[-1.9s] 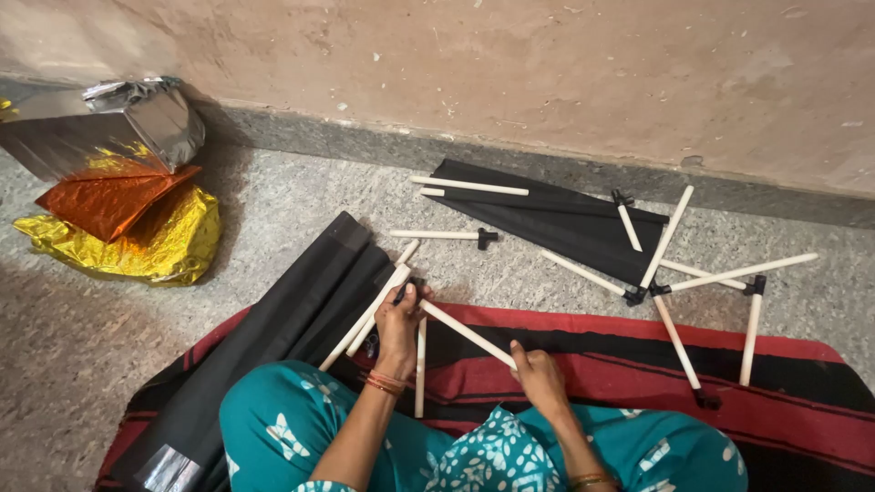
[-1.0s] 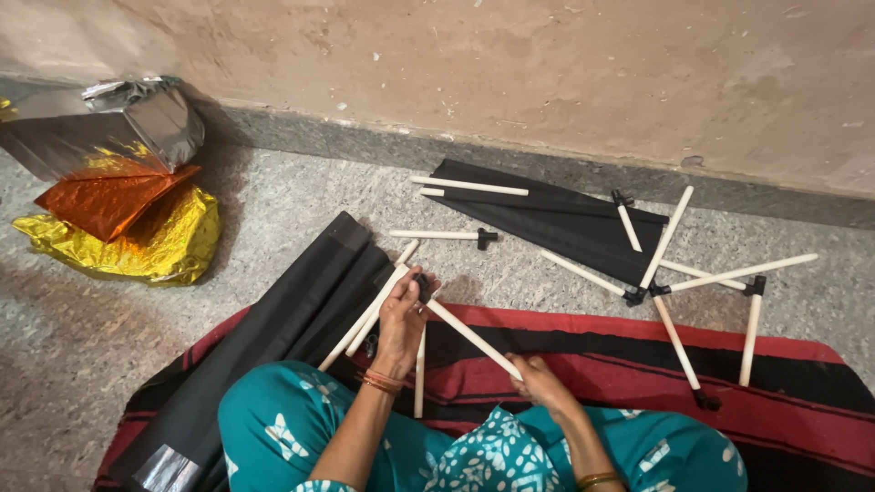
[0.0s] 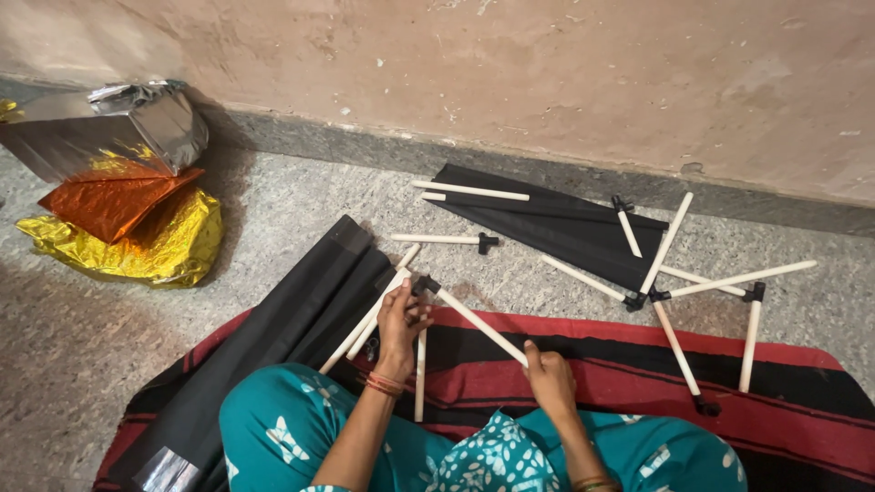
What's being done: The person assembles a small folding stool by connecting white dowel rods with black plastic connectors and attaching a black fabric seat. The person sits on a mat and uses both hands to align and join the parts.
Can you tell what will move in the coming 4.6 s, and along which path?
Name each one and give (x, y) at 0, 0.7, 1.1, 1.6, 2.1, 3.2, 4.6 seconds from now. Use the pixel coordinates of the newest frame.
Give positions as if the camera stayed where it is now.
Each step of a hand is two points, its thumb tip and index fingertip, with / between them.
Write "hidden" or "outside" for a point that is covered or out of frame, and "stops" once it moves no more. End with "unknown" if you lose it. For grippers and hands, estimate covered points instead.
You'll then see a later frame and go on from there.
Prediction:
black plastic connector: (424, 284) (418, 296) (412, 300) (422, 286) stops
left hand: (404, 281)/(412, 292) (409, 284)/(420, 289) (400, 280)/(406, 301) (406, 281)/(424, 263) (415, 283)/(418, 276) (408, 282)/(426, 268) (408, 279)/(420, 281)
right hand: (530, 345)/(528, 377) (526, 346)/(527, 376) (531, 346)/(537, 373) (509, 357)/(524, 387) (522, 342)/(526, 379) (521, 345)/(526, 379) (531, 341)/(526, 371)

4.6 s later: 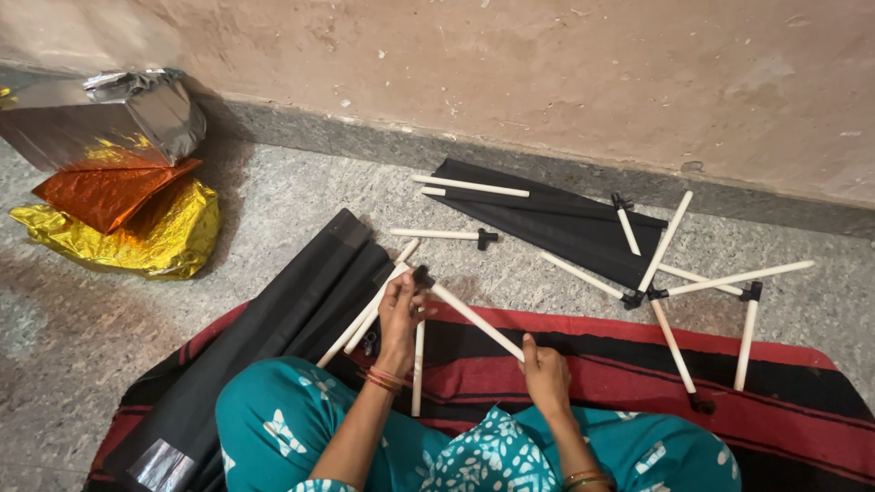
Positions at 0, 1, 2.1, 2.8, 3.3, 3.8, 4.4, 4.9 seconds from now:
white dowel rod: (480, 323) (467, 330) (500, 308) (419, 378) stops
black plastic connector: (422, 276) (412, 292) (405, 294) (404, 289) hidden hidden hidden hidden
white dowel rod: (435, 234) (435, 234) (435, 234) (435, 234) (435, 234) (435, 234) (421, 234) (480, 265)
black plastic connector: (487, 238) (487, 238) (487, 238) (487, 238) (487, 238) (487, 238) (475, 236) (487, 295)
left hand: (407, 275)/(419, 277) (406, 281)/(410, 277) (390, 278)/(389, 304) (411, 293)/(401, 285) (418, 319)/(416, 315) (434, 316)/(431, 303) (442, 321)/(442, 312) (443, 324)/(444, 318)
right hand: (529, 339)/(523, 369) (523, 337)/(529, 360) (552, 334)/(539, 357) (448, 399)/(439, 384) (458, 392)/(455, 382) (478, 353)/(476, 345) (468, 266)/(463, 234) (493, 307)/(496, 301)

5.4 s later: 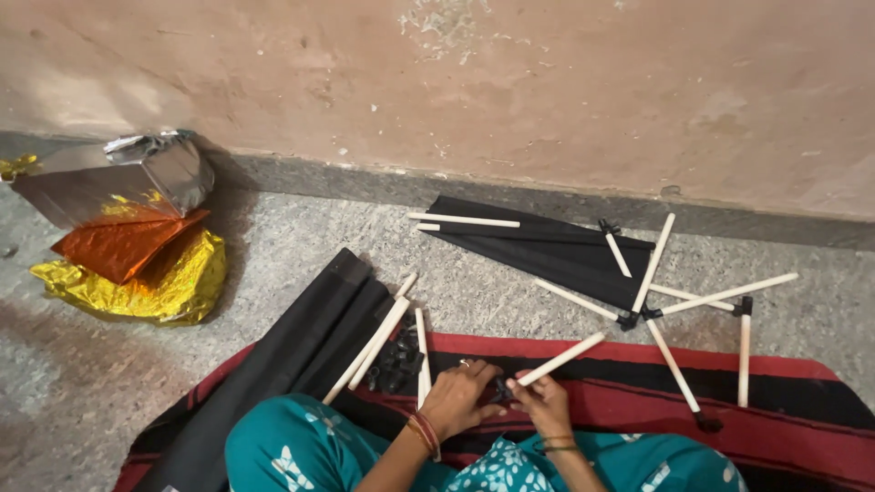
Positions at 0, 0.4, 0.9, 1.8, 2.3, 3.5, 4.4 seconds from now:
white dowel rod: (561, 359) (552, 366) (546, 372) (495, 367) (489, 380) (513, 353) hidden
black plastic connector: (503, 391) (493, 379) (484, 372) (441, 328) (454, 324) (420, 337) hidden
left hand: (503, 412)/(498, 372) (495, 393)/(490, 365) (492, 382)/(487, 355) (453, 336)/(444, 311) (463, 337)/(449, 301) (436, 330)/(426, 330) (438, 348)/(437, 312)
right hand: (513, 384)/(518, 376) (519, 374)/(514, 373) (533, 372)/(530, 367) (508, 385)/(504, 379) (500, 393)/(481, 391) (515, 374)/(515, 363) (477, 402)/(472, 378)

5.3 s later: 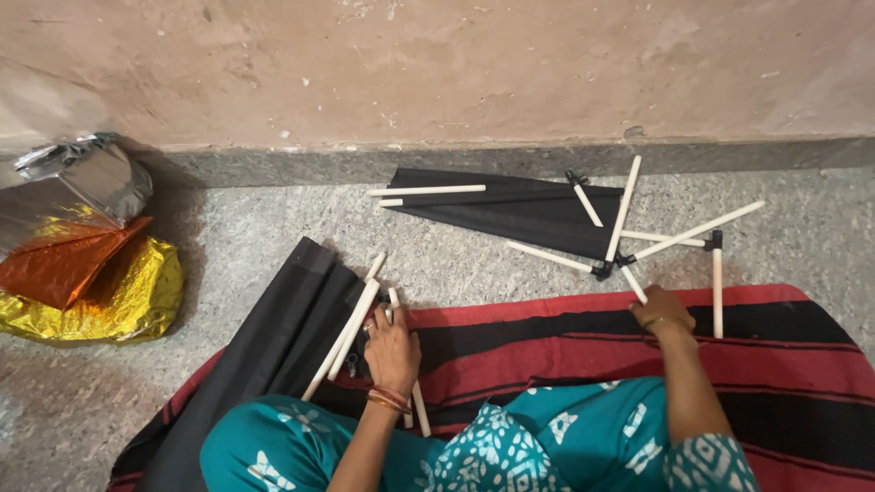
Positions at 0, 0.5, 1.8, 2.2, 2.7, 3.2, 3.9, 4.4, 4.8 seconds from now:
black fabric seat: (510, 209) (510, 209) (508, 231) (507, 231) (479, 243) (470, 261) (482, 255) stops
white dowel rod: (623, 208) (623, 208) (623, 208) (623, 208) (623, 208) (623, 208) (623, 208) (545, 357) (580, 300)
branched frame of white rods and connectors: (625, 260) (620, 261) (689, 201) (630, 212) (539, 240) (525, 269) (544, 230) stops
L-shaped pair of joined white rods: (715, 242) (715, 242) (798, 301) (792, 304) (747, 371) (740, 343) (679, 238) stops
white dowel rod: (428, 190) (428, 190) (425, 194) (423, 195) (412, 203) (376, 221) stops
left hand: (413, 337)/(397, 303) (414, 339)/(397, 308) (422, 336)/(406, 308) (429, 330)/(421, 307) (437, 314)/(426, 288) (441, 319)/(433, 293) (444, 323)/(439, 308) (447, 328)/(445, 315) (449, 331)/(447, 317)
right hand: (634, 304)/(646, 295) (627, 305)/(636, 308) (682, 267)/(696, 259) (623, 271)/(634, 253) (572, 305)/(568, 288) (576, 297)/(564, 277) (579, 294)/(587, 277) (549, 332)/(570, 308) (578, 286)/(567, 280)

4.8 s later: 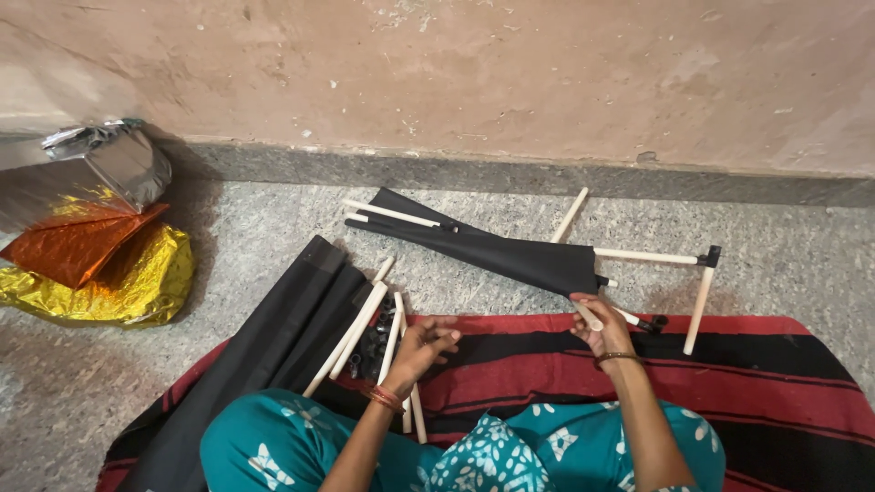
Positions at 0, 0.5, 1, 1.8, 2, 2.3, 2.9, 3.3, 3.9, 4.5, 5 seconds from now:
white dowel rod: (588, 316) (640, 271) (563, 299) (531, 302) (534, 312) (525, 335) (485, 343) (493, 329) (490, 327) (496, 315) (492, 324)
white dowel rod: hidden (548, 306) (442, 264) (433, 274) (437, 274) (429, 274) (427, 245) (416, 257) (419, 239) (405, 246) (408, 241)
black plastic connector: hidden (568, 332) (475, 331) (442, 308) (436, 309) (426, 324) (408, 305) stops
left hand: (457, 336)/(455, 323) (458, 337)/(456, 323) (463, 336)/(472, 326) (430, 319)/(443, 307) (414, 311)/(438, 308) (418, 318)/(424, 320) (411, 305)/(415, 299) (415, 307)/(415, 302) (412, 307)/(412, 297) (407, 303)/(409, 301) (403, 304)/(408, 299)
right hand: (586, 302)/(575, 296) (638, 285)/(619, 285) (568, 307)/(551, 297) (582, 297)/(567, 297) (578, 316)/(573, 313) (588, 331)/(575, 326) (530, 362)/(519, 366) (540, 342)/(536, 327) (552, 325)/(546, 330) (566, 318)/(565, 310) (569, 313)/(562, 310)

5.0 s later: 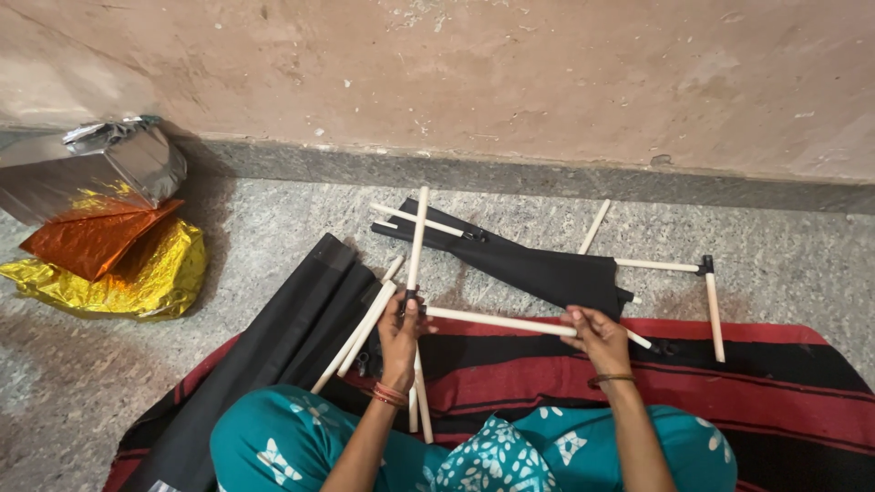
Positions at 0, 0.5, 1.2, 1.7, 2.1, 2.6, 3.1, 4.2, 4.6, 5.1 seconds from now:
white dowel rod: (500, 321) (504, 314) (501, 311) (504, 318) (503, 315) (502, 313) (501, 320) (489, 362) stops
white dowel rod: (417, 239) (417, 234) (404, 239) (422, 238) (412, 239) (410, 236) (420, 236) (457, 258) (504, 313) (504, 336)
black plastic connector: (412, 302) (414, 302) (407, 304) (420, 307) (413, 306) (412, 305) (414, 304) (426, 310) (435, 322) (439, 324)
left hand: (411, 301)/(416, 297) (417, 303)/(419, 294) (410, 300)/(416, 296) (422, 304)/(423, 296) (416, 302)/(419, 297) (414, 301)/(416, 296) (417, 303)/(421, 295) (421, 301)/(441, 305) (428, 302)/(452, 331) (425, 303)/(451, 314)
right hand: (577, 314)/(569, 311) (580, 312)/(576, 312) (583, 314)/(583, 306) (577, 311)/(566, 316) (576, 314)/(571, 311) (579, 311)/(574, 302) (571, 316)/(565, 319) (540, 348)/(535, 347) (562, 313)/(553, 308) (543, 328)/(530, 329)

